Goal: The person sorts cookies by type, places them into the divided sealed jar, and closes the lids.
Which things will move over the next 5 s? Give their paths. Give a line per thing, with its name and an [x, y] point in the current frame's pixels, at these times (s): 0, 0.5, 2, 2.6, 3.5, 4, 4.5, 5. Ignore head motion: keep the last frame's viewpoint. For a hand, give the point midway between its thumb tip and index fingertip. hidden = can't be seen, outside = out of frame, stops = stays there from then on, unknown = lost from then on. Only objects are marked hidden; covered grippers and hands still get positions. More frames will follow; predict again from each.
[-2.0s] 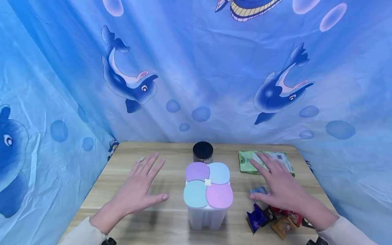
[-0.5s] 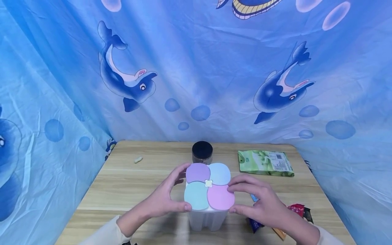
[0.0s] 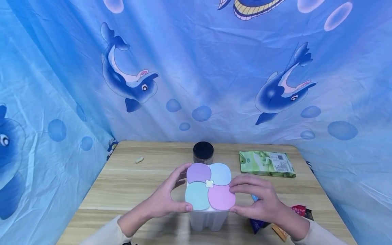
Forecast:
pink flip lid: [222, 197] [223, 191] [218, 179] stops
light blue cookie packet: [255, 198] [255, 198] [255, 198] [255, 198] [261, 197] [261, 197] [260, 183] [248, 186]
left hand: [188, 185] [189, 184] [211, 192] stops
right hand: [227, 203] [230, 193] [222, 172] [251, 178] [259, 193] [259, 196] [261, 181] [248, 177]

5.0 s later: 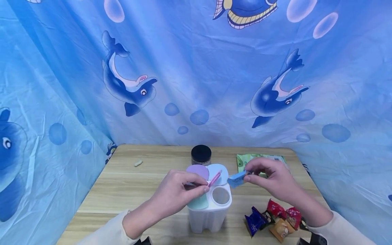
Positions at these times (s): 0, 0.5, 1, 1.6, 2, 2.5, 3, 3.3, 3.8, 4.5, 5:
light blue cookie packet: [237, 179] [221, 192] hidden hidden hidden hidden hidden hidden hidden hidden hidden
black cookie packet: [268, 218] [268, 218] [268, 218] [268, 218] [268, 218] [266, 217] [266, 216] [266, 216] [263, 213] [257, 189] [233, 184]
right hand: [243, 177] [223, 190] [213, 202] [231, 191] [258, 206] [262, 219] [260, 221] [260, 222] [262, 219] [255, 188] [235, 183]

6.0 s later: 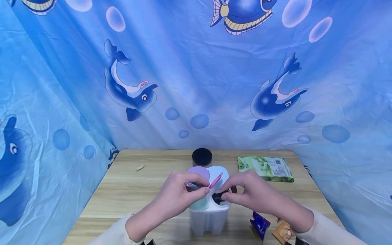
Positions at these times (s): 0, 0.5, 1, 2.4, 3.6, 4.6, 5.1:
orange cookie packet: [284, 232] [284, 232] [284, 232] [278, 234] [274, 230] [237, 186] [226, 190]
right hand: [217, 199] [213, 204] [240, 196] [276, 236] [275, 230] [240, 186] [227, 193]

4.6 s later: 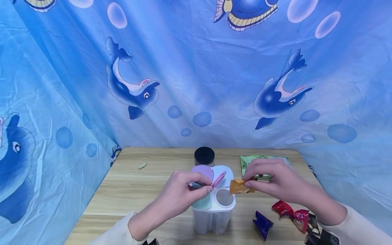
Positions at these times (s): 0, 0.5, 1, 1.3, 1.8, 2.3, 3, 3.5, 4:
orange cookie packet: [241, 186] [230, 190] [225, 195] [227, 194] [224, 195] [221, 199] hidden hidden hidden
right hand: [243, 186] [230, 193] [216, 197] [224, 193] [223, 196] [218, 201] [251, 187] [303, 203] [313, 218]

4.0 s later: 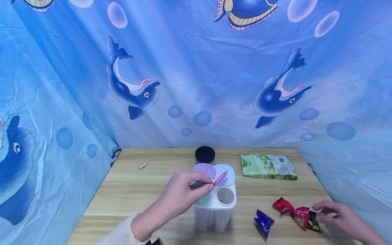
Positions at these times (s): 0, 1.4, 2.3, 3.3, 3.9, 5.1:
black cookie packet: [314, 222] [316, 222] [282, 177] [226, 189] [225, 197] hidden
right hand: [313, 215] [310, 222] [281, 176] [228, 191] [220, 199] [226, 173]

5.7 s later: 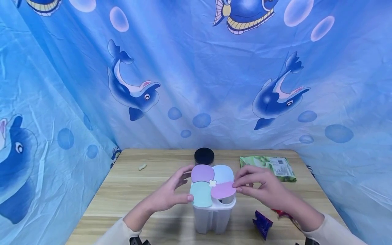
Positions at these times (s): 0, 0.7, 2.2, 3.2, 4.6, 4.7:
pink flip lid: [224, 191] [224, 195] [224, 195] [224, 194] [223, 175] [223, 175]
left hand: [190, 181] [191, 183] [188, 176] [184, 181] [181, 204] [180, 197]
right hand: [233, 191] [228, 188] [232, 190] [233, 224] [236, 188] [238, 187]

